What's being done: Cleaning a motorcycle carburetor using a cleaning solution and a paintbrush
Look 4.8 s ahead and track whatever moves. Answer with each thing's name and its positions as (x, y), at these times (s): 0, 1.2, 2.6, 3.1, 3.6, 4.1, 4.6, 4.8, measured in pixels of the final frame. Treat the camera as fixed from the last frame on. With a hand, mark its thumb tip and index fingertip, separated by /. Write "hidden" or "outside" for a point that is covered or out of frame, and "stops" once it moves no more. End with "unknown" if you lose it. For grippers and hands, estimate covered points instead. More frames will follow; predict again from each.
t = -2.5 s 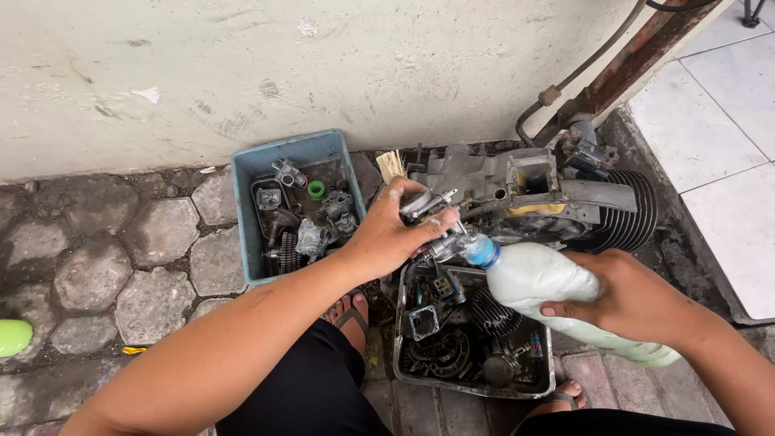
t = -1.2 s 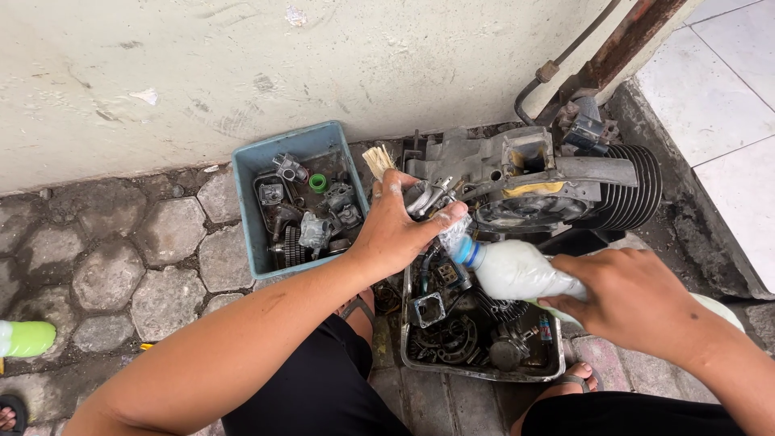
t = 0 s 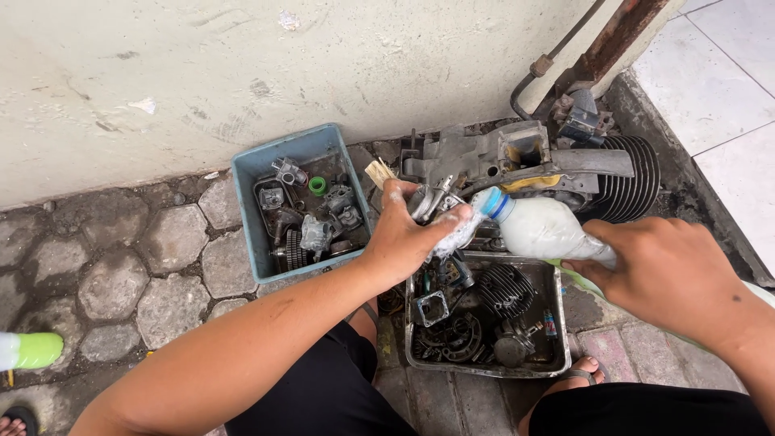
metal carburetor body: (441, 214) (444, 238) (431, 219) (436, 214) (449, 242) (446, 261) (446, 246) (447, 224)
plastic bottle with blue cap: (599, 248) (578, 263) (588, 258) (600, 258) (599, 264) (594, 276) stops
wooden paintbrush with black tip: (383, 177) (437, 185) (397, 160) (402, 153) (427, 182) (423, 196) (416, 178) (407, 156)
left hand: (462, 212)/(422, 194) (427, 257)/(441, 214) (440, 245)/(423, 192) (456, 242)/(431, 184) (436, 266)/(447, 208) (427, 276)/(440, 219) (444, 267)/(439, 204) (451, 254)/(434, 183)
right hand: (571, 273)/(580, 235) (555, 287)/(564, 253) (573, 280)/(575, 241) (579, 278)/(582, 244) (597, 282)/(597, 257) (601, 296)/(583, 269) (609, 294)/(603, 280) (615, 301)/(602, 278)

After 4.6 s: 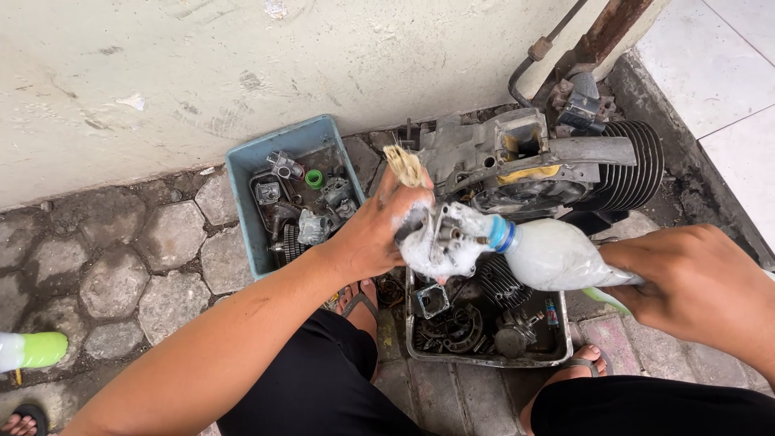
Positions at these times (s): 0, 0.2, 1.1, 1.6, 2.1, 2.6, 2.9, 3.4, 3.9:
metal carburetor body: (440, 240) (440, 217) (455, 239) (466, 214) (486, 160) (512, 157) (513, 160) (483, 175) (399, 182)
plastic bottle with blue cap: (593, 265) (599, 268) (603, 269) (629, 273) (644, 298) (605, 285) (613, 285) (604, 289) (604, 289)
wooden paintbrush with black tip: (407, 171) (397, 148) (458, 188) (424, 149) (449, 110) (481, 105) (476, 108) (449, 136) (494, 182)
left hand: (438, 261)/(431, 197) (445, 249)/(426, 176) (423, 231)/(457, 202) (459, 238)/(446, 178) (488, 171)/(492, 143) (519, 162)/(517, 132) (506, 168)/(508, 140) (459, 169)/(474, 147) (365, 168)/(434, 170)
right hand: (609, 286)/(603, 271) (615, 292)/(602, 269) (628, 300)/(606, 268) (612, 296)/(605, 257) (648, 309)/(649, 279) (621, 309)/(622, 289) (627, 310)/(627, 279) (573, 278)/(548, 218) (482, 186)/(464, 172)

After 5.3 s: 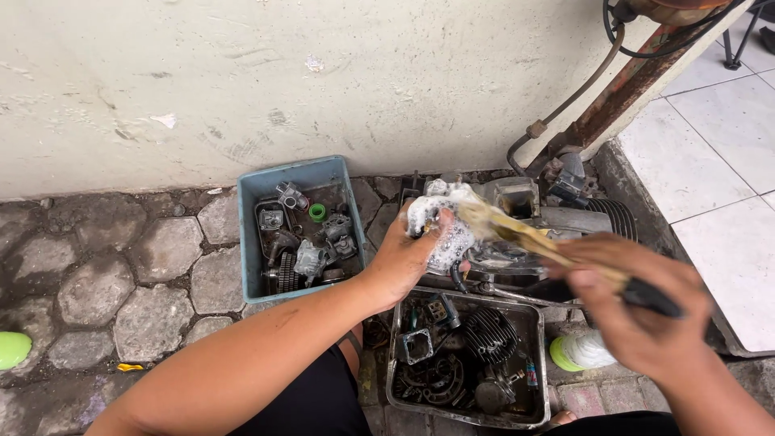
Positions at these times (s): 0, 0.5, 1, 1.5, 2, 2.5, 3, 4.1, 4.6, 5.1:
metal carburetor body: (444, 224) (444, 226) (438, 231) (453, 244) (455, 259) (446, 260) (448, 234) (457, 260) (457, 260) (453, 235)
wooden paintbrush with black tip: (563, 258) (506, 285) (533, 284) (532, 281) (504, 294) (520, 291) (566, 250) (575, 245) (562, 254) (573, 264)
left hand: (445, 217)/(450, 203) (423, 210)/(409, 195) (445, 229)/(447, 218) (461, 283)/(450, 222) (455, 299)/(455, 237) (451, 304)/(451, 232) (457, 267)/(441, 216) (461, 296)/(446, 243) (468, 293)/(452, 232) (461, 265)/(440, 220)
right hand: (575, 283)/(566, 265) (508, 311)/(498, 302) (541, 309)/(531, 290) (544, 306)/(530, 286) (496, 321)/(485, 291) (520, 301)/(508, 283) (579, 262)/(563, 243) (599, 244)/(568, 234) (581, 267)/(556, 246) (586, 289)/(572, 264)

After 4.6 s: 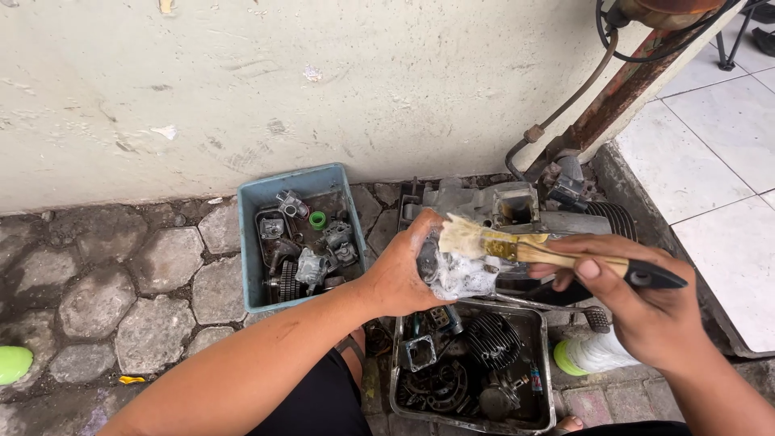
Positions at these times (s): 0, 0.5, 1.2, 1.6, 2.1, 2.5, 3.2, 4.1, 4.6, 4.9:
metal carburetor body: (457, 264) (452, 239) (454, 251) (459, 254) (456, 259) (455, 256) (452, 245) (438, 225) stops
wooden paintbrush with black tip: (559, 257) (571, 266) (574, 283) (611, 282) (564, 310) (538, 299) (557, 290) (499, 282) (496, 308) (513, 300)
left hand: (468, 297)/(450, 236) (460, 269)/(439, 224) (460, 284)/(445, 233) (463, 291)/(445, 238) (462, 291)/(449, 242) (460, 292)/(448, 239) (462, 284)/(454, 240) (432, 224)/(426, 197) (432, 217)/(391, 209) (416, 208)/(421, 213)
right hand: (579, 269)/(554, 249) (585, 290)/(570, 266) (587, 292)/(560, 267) (625, 287)/(616, 269) (568, 318)/(552, 308) (539, 321)/(531, 298) (560, 303)/(545, 291) (499, 306)/(489, 282) (488, 325)/(477, 304) (505, 324)/(497, 307)

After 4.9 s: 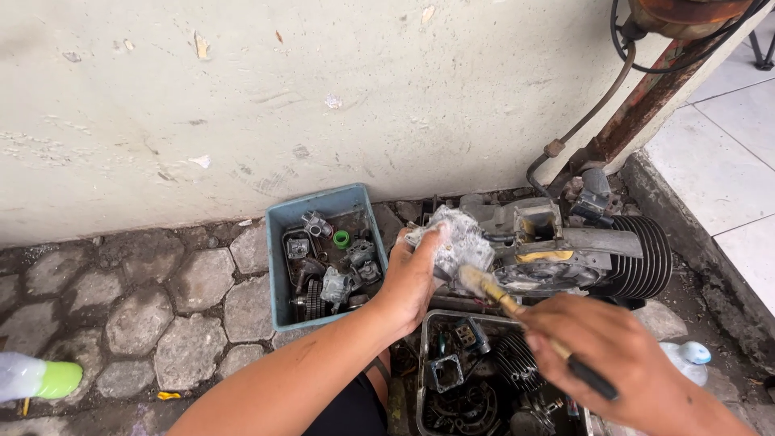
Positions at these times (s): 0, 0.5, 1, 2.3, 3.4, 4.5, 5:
metal carburetor body: (455, 246) (451, 244) (453, 242) (455, 262) (451, 254) (447, 245) (463, 257)
wooden paintbrush with black tip: (535, 327) (561, 310) (584, 291) (572, 321) (572, 346) (545, 337) (523, 350)
left hand: (435, 232)/(441, 236) (446, 238)/(436, 239) (436, 233)/(446, 232) (447, 239)/(479, 247) (426, 229)/(463, 233) (419, 230)/(449, 236) (431, 243)/(468, 266)
right hand: (528, 352)/(519, 334) (565, 347)/(553, 312) (607, 328)/(583, 298) (565, 337)/(558, 331) (554, 352)/(566, 351) (529, 353)/(533, 338) (500, 342)/(498, 337)

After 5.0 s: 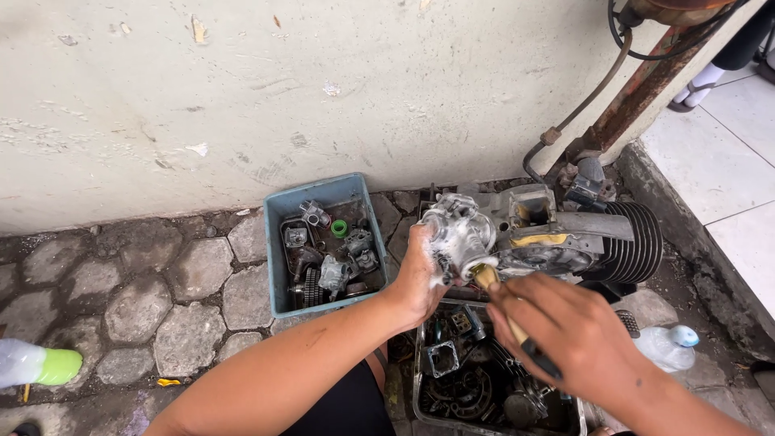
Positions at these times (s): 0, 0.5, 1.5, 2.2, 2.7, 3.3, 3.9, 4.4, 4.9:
metal carburetor body: (459, 237) (456, 234) (459, 249) (462, 246) (469, 247) (471, 253) (473, 254) (475, 255) (480, 258)
wooden paintbrush with black tip: (515, 321) (500, 315) (567, 291) (555, 290) (583, 283) (585, 271) (577, 264) (588, 288) (539, 309)
left hand: (427, 224)/(464, 246) (424, 224)/(453, 234) (444, 230)/(474, 227) (464, 249)/(428, 212) (477, 285)/(455, 216) (474, 297)/(468, 219) (473, 296)/(464, 220) (477, 295)/(467, 222) (476, 299)/(471, 225)
right hand: (493, 314)/(491, 309) (480, 305)/(490, 305) (563, 299)/(561, 295) (553, 301)/(542, 295) (573, 293)/(573, 286) (582, 269)/(567, 280) (574, 264)/(556, 257) (577, 289)/(566, 282) (523, 319)/(519, 306)

